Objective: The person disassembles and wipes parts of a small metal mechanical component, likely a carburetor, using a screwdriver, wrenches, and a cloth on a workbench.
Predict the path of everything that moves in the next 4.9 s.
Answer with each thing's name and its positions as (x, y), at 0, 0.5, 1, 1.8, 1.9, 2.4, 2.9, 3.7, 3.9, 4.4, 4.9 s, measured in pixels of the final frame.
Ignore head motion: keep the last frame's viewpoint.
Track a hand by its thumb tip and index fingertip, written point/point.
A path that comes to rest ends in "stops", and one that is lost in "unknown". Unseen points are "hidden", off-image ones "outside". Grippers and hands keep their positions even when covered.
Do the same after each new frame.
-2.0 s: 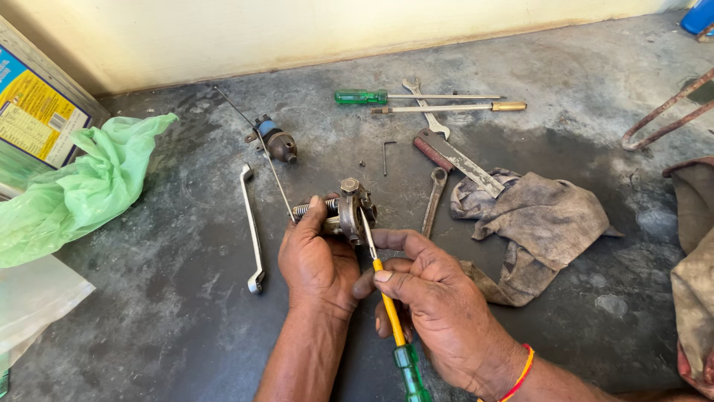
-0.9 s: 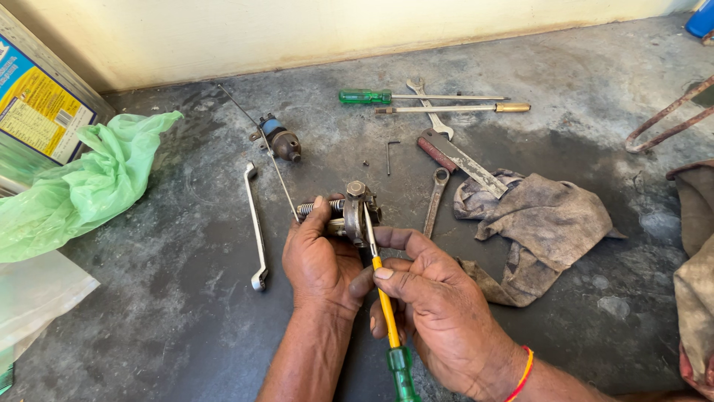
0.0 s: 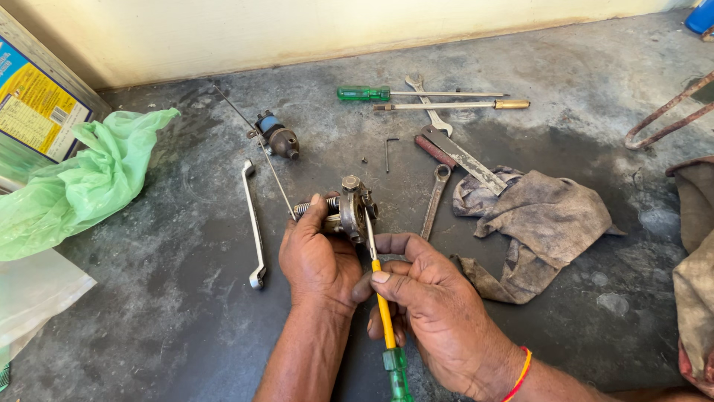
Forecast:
metal carburetor assembly with spring and wire rod: (348, 212) (348, 211) (349, 212) (350, 217) (348, 224) (346, 237) (347, 238) (367, 247) (371, 245) (365, 250) (348, 225)
screwdriver with yellow shaft and green handle: (385, 315) (396, 308) (396, 309) (396, 320) (417, 326) (481, 235) (477, 236) (490, 232) (495, 234) (512, 242) (565, 202)
left hand: (312, 199)/(319, 197) (317, 200)/(321, 197) (315, 200)/(320, 198) (313, 199)/(319, 198) (309, 196)/(324, 195) (321, 189)/(335, 181) (319, 189)/(333, 180) (361, 193)/(368, 182) (368, 194)/(372, 184) (371, 188)/(383, 180) (302, 166)/(343, 152)
right hand: (379, 273)/(369, 251) (381, 270)/(369, 247) (382, 268)/(370, 247) (379, 280)/(364, 255) (385, 282)/(365, 258) (426, 242)/(424, 223) (414, 244)/(416, 232) (445, 247)/(435, 225) (446, 246)/(442, 227) (436, 263)/(443, 249) (494, 204)/(503, 193)

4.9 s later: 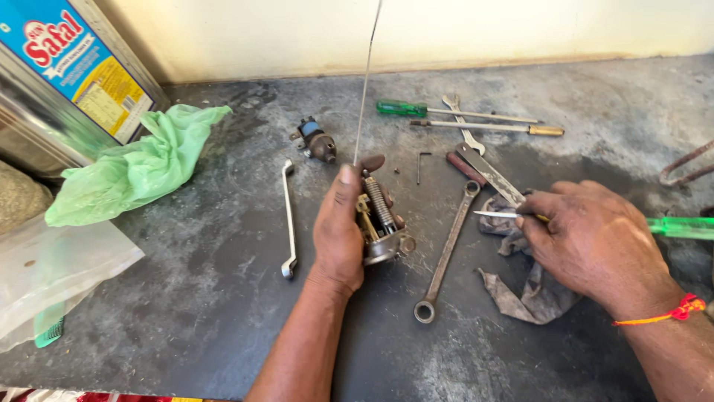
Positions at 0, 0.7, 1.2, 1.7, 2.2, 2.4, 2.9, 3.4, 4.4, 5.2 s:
metal carburetor assembly with spring and wire rod: (380, 227) (399, 259) (396, 249) (381, 219) (380, 213) (381, 213) (387, 225) (391, 217) (392, 224) (387, 222)
screwdriver with yellow shaft and green handle: (597, 222) (549, 237) (574, 248) (553, 244) stops
dark ring wrench: (448, 250) (448, 250) (448, 250) (462, 264) (478, 257) (485, 244) (482, 250) (430, 294) (399, 306) (406, 306)
left hand: (346, 168)/(381, 159) (395, 197)/(401, 177) (418, 269)/(402, 233) (408, 229)/(377, 208) (403, 223)/(378, 199) (402, 224)/(379, 206) (406, 229)/(382, 215) (401, 230)/(390, 203) (403, 238)/(393, 204) (400, 238)/(386, 212)
right hand: (521, 223)/(530, 213) (508, 220)/(514, 206) (456, 238)/(468, 228) (453, 262)/(465, 234) (477, 258)/(480, 231) (476, 226)/(469, 206) (484, 208)/(475, 211) (429, 267)/(419, 270) (399, 264)/(393, 268) (400, 306)/(383, 278)

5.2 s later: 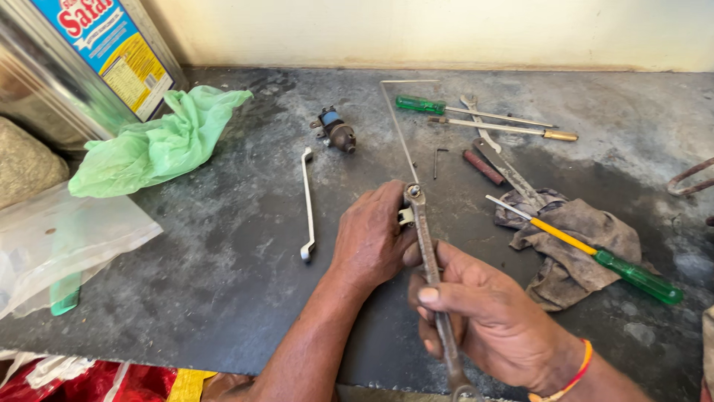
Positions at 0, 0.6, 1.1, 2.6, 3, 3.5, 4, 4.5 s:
metal carburetor assembly with spring and wire rod: (407, 212) (411, 211) (437, 231) (440, 228) (422, 221) stops
dark ring wrench: (435, 290) (526, 225) (523, 155) (369, 300) (437, 309) (537, 188) (521, 218) (517, 246)
left hand: (419, 229)/(407, 203) (424, 220)/(408, 205) (436, 244)/(427, 221) (436, 244)/(425, 220) (433, 233)/(417, 219) (430, 232)/(413, 213) stops
right hand: (426, 291)/(406, 265) (601, 216)/(584, 208) (572, 91)/(559, 84) (278, 356)/(301, 356) outside/(461, 341) (635, 139)/(593, 142) (543, 209)/(548, 193) (511, 232)/(541, 232)

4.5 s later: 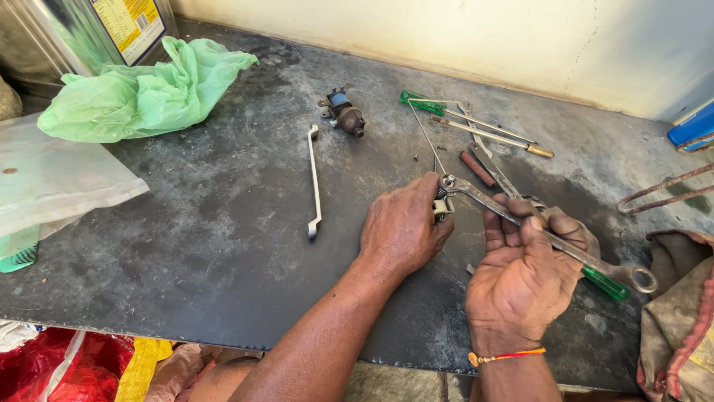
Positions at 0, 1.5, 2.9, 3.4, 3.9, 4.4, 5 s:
metal carburetor assembly with spring and wire rod: (443, 203) (441, 213) (456, 215) (457, 215) (459, 201) (446, 203) (446, 209)
dark ring wrench: (538, 232) (365, 155) (447, 120) (444, 116) (405, 286) (514, 270) (536, 228)
left hand: (450, 221)/(434, 196) (446, 225)/(429, 203) (453, 233)/(446, 198) (450, 235)/(445, 200) (449, 217)/(443, 204) (451, 223)/(436, 192) (451, 225)/(437, 194)
right hand: (532, 220)/(559, 221) (364, 161)/(364, 153) (436, 85)/(424, 100) (426, 84)/(419, 100) (356, 310)/(392, 280) (504, 254)/(498, 231) (544, 213)/(542, 204)

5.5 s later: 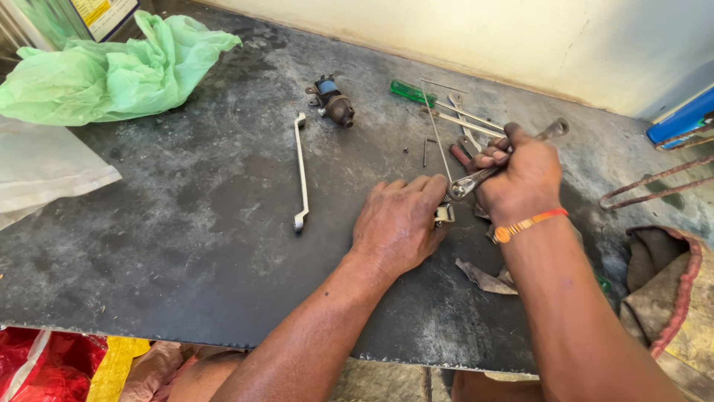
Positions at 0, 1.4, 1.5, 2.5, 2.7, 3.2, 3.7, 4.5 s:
metal carburetor assembly with spring and wire rod: (445, 210) (447, 190) (448, 194) (436, 198) (439, 206) (446, 216) (441, 188) (441, 207)
dark ring wrench: (508, 160) (447, 297) (468, 302) (526, 252) (534, 228) (441, 106) (395, 279) (448, 297)
left hand: (443, 227)/(436, 198) (437, 210)/(432, 193) (443, 218)/(430, 194) (442, 217)/(431, 183) (441, 218)/(431, 195) (444, 236)/(440, 192) (443, 218)/(433, 191) (438, 221)/(429, 193)
right hand: (518, 121)/(513, 127) (402, 276)/(417, 267) (442, 271)/(436, 256) (504, 242)/(494, 226) (534, 198)/(523, 188) (407, 88)/(420, 80) (345, 284)/(377, 268) (420, 265)/(434, 244)

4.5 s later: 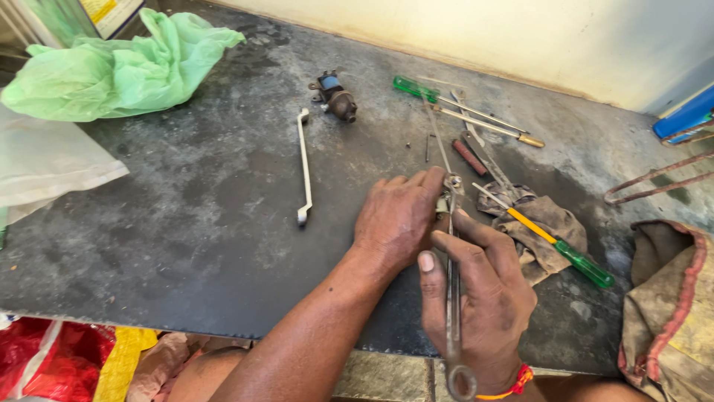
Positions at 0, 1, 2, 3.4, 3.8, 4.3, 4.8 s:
metal carburetor assembly with spring and wire rod: (446, 199) (450, 208) (433, 187) (398, 181) (412, 183) stops
screwdriver with yellow shaft and green handle: (540, 232) (540, 232) hidden (522, 173) (476, 257) (462, 261) (456, 265)
dark ring wrench: (453, 285) (453, 103) (539, 117) (536, 184) stops
left hand: (444, 212)/(435, 185) (450, 227)/(445, 184) (441, 204)/(435, 175) (369, 149)/(400, 150) (384, 148)/(409, 157) (385, 157)/(402, 163) (387, 158)/(411, 161)
right hand: (426, 253)/(440, 232) (416, 73)/(430, 52) (504, 125)/(511, 114) (502, 202)/(506, 167) (445, 244)/(443, 207) (435, 237)/(432, 203) (430, 239)/(429, 209)

